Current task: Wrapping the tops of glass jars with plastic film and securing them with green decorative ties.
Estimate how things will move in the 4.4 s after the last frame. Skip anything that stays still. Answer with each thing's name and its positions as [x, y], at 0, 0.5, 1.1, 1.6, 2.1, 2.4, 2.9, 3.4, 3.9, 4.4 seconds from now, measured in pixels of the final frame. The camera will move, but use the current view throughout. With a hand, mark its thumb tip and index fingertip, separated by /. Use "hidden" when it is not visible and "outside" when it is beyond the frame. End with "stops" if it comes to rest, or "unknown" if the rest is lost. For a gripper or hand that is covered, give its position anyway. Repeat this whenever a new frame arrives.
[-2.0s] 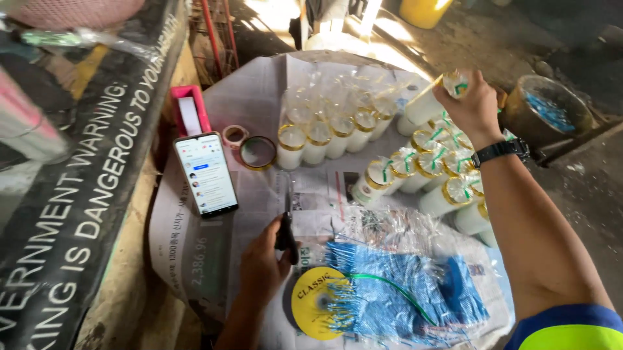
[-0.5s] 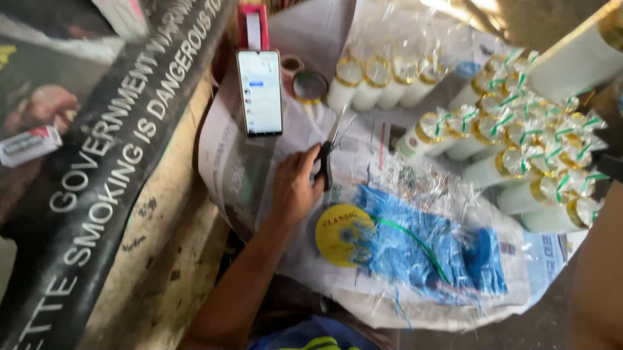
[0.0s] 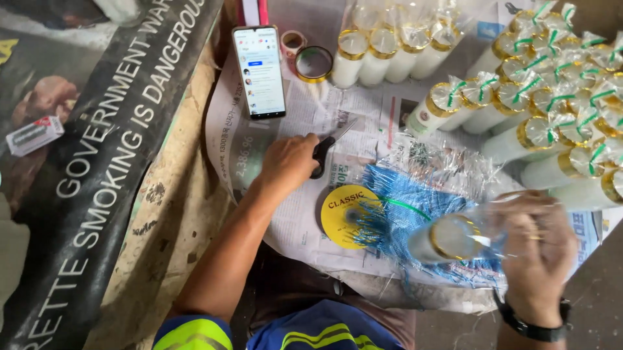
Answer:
white glass jar with gold rim in loose clear film: [446, 239] [437, 217] [439, 216] [438, 215] [441, 214] [510, 210] [478, 223] [452, 240] [383, 106] [378, 119]
yellow spool of green ribbon: [351, 216] [351, 216] [351, 216] [351, 216] [351, 216] [351, 216] [342, 215] [320, 207] stops
left hand: [314, 161]/[312, 145] [258, 100]/[244, 92] [243, 69]/[245, 84] [253, 74]/[243, 77] [286, 122]/[281, 115] [340, 160]/[335, 152] [347, 254]/[348, 205] [431, 270]/[434, 206] [395, 130]/[375, 93] [359, 140]/[352, 110]
right hand: [518, 211]/[504, 210] [499, 224]/[477, 226] [495, 229]/[483, 226] [495, 252]/[489, 222] [430, 232]/[465, 198] [517, 227]/[541, 195] [468, 236]/[500, 212] [433, 265]/[479, 221] [490, 230]/[513, 212] [503, 229]/[532, 216]

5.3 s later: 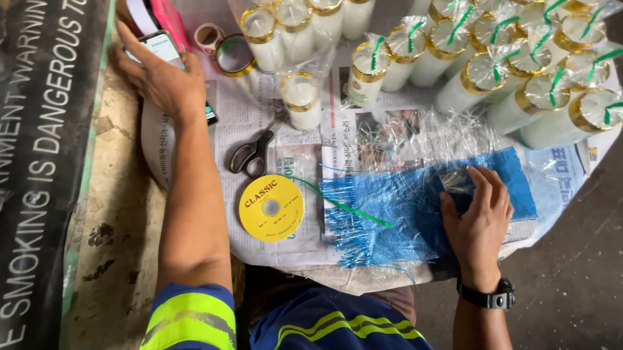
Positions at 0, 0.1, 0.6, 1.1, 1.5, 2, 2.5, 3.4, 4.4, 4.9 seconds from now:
yellow spool of green ribbon: [272, 207] [272, 207] [272, 207] [272, 207] [272, 207] [249, 200] [255, 202] [244, 195] stops
frayed blue woven sack piece: [428, 206] [429, 209] [429, 209] [429, 209] [429, 209] [429, 209] [440, 207] [432, 194] [428, 210] [438, 219]
smartphone: [167, 68] [169, 67] [170, 67] [169, 69] [174, 91] stops
left hand: [185, 57]/[114, 27] [186, 58]/[115, 26] [183, 55]/[115, 23] [185, 49]/[107, 30] [257, 128]/[220, 97] [286, 218]/[277, 197] [303, 206]/[307, 209] [301, 234]/[304, 228] [302, 227]/[300, 221] [304, 231]/[303, 219]
right hand: [444, 193]/[471, 171] [446, 194]/[472, 171] [447, 193]/[473, 172] [447, 194]/[472, 172] [450, 191]/[477, 173] [454, 197]/[475, 172] [412, 234]/[417, 203] [430, 221]/[444, 191] [388, 239]/[396, 213] [392, 242]/[400, 219]

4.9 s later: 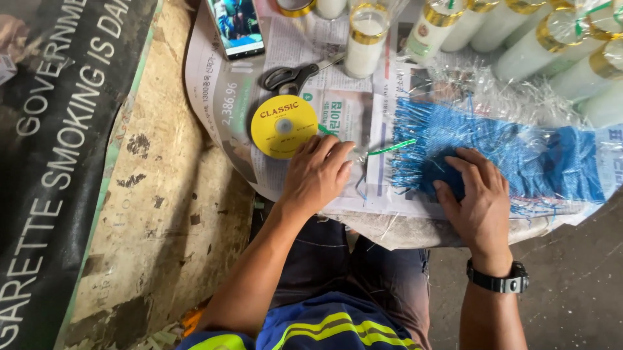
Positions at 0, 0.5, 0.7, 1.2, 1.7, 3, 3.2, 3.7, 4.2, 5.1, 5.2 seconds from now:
frayed blue woven sack piece: [496, 154] [501, 155] [499, 153] [499, 159] [507, 170] [512, 174] stops
thin clear plastic strand: hidden hidden hidden hidden hidden hidden [424, 77] [405, 106] [387, 126] [372, 93] [372, 92]
left hand: [348, 161]/[351, 144] [354, 153]/[358, 137] [349, 143]/[355, 141] [374, 91]/[380, 63] [422, 102]/[427, 93] [439, 100]/[431, 100] [408, 83]/[419, 76] [392, 98]/[383, 94] [347, 138]/[351, 133] [344, 82]/[337, 96] [333, 87]/[325, 99]
right hand: [438, 182]/[450, 158] [440, 174]/[456, 152] [444, 171]/[455, 148] [463, 176]/[468, 144] [471, 174]/[475, 138] [468, 166]/[475, 133] [468, 167]/[477, 133] [398, 115]/[389, 121] [427, 110]/[416, 127] [412, 95]/[405, 98] [419, 89]/[410, 93]

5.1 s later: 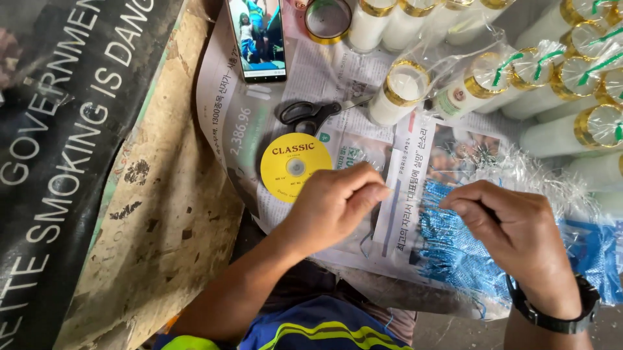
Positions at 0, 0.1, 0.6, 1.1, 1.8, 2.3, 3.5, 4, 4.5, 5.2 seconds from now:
white glass jar with gold rim in loose clear film: [400, 92] [400, 92] [400, 92] [405, 95] [426, 217] [440, 236] [429, 235] [433, 239] [433, 244] [430, 247]
thin clear plastic strand: [414, 198] [414, 198] [426, 209] [337, 193] hidden hidden hidden hidden hidden hidden
left hand: [389, 193]/[377, 199] [375, 194]/[362, 199] [403, 210]/[421, 222] [329, 198]/[349, 218] [429, 270]/[427, 185] [421, 258]/[433, 212] [445, 238]/[423, 225] [438, 247]/[443, 224] [447, 236]/[436, 231] [444, 242]/[435, 231]
right hand: [455, 206]/[444, 200] [464, 204]/[450, 198] [438, 205]/[431, 195] [383, 119]/[445, 89] [402, 243]/[446, 199] [452, 278]/[463, 213] [461, 242]/[464, 251] [454, 240]/[453, 231] [453, 256]/[457, 234] [447, 250]/[446, 233]

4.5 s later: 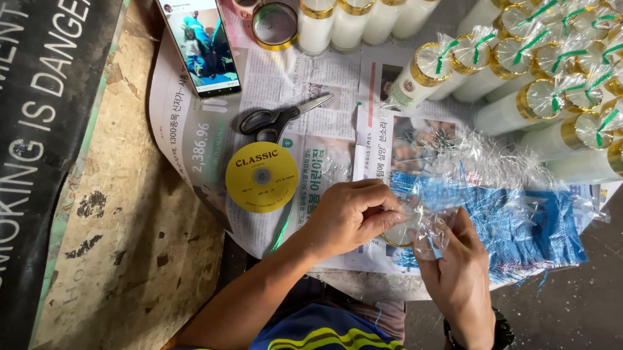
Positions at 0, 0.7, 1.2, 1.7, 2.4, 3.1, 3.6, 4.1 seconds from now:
white glass jar with gold rim in loose clear film: [398, 228] [394, 233] [398, 234] [397, 235] [380, 230] [387, 239] [392, 197] outside
thin clear plastic strand: hidden hidden hidden [396, 209] [358, 179] [410, 204] [367, 202] [443, 256]
left hand: [404, 218]/[393, 215] [402, 224]/[391, 215] [403, 218]/[403, 214] [389, 216]/[398, 219] [350, 169]/[351, 180] [396, 202]/[380, 205] [356, 194]/[362, 207] [420, 254]/[437, 251]
right hand: [414, 236]/[417, 215] [407, 232]/[406, 215] [404, 229]/[408, 207] [418, 221]/[407, 217] [406, 225]/[398, 222] [395, 221]/[402, 230] [432, 176]/[424, 193] [555, 323]/[546, 336]

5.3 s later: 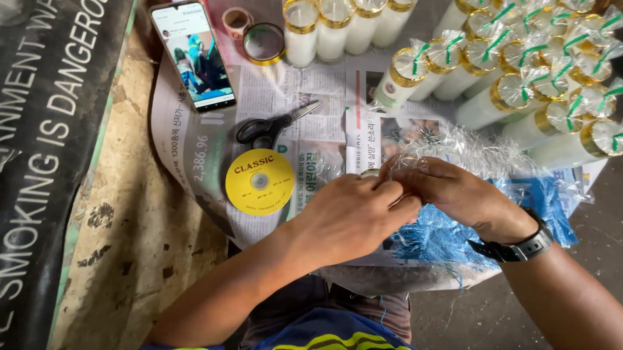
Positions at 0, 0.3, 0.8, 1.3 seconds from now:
white glass jar with gold rim in loose clear film: [378, 185] [388, 188] [388, 198] [388, 208]
left hand: [406, 208]/[407, 210] [408, 212]/[395, 202] [381, 233]/[375, 231] [380, 237]/[370, 244]
right hand: [402, 174]/[383, 188] [396, 177]/[403, 205] [403, 182]/[424, 207] [445, 214]/[438, 194]

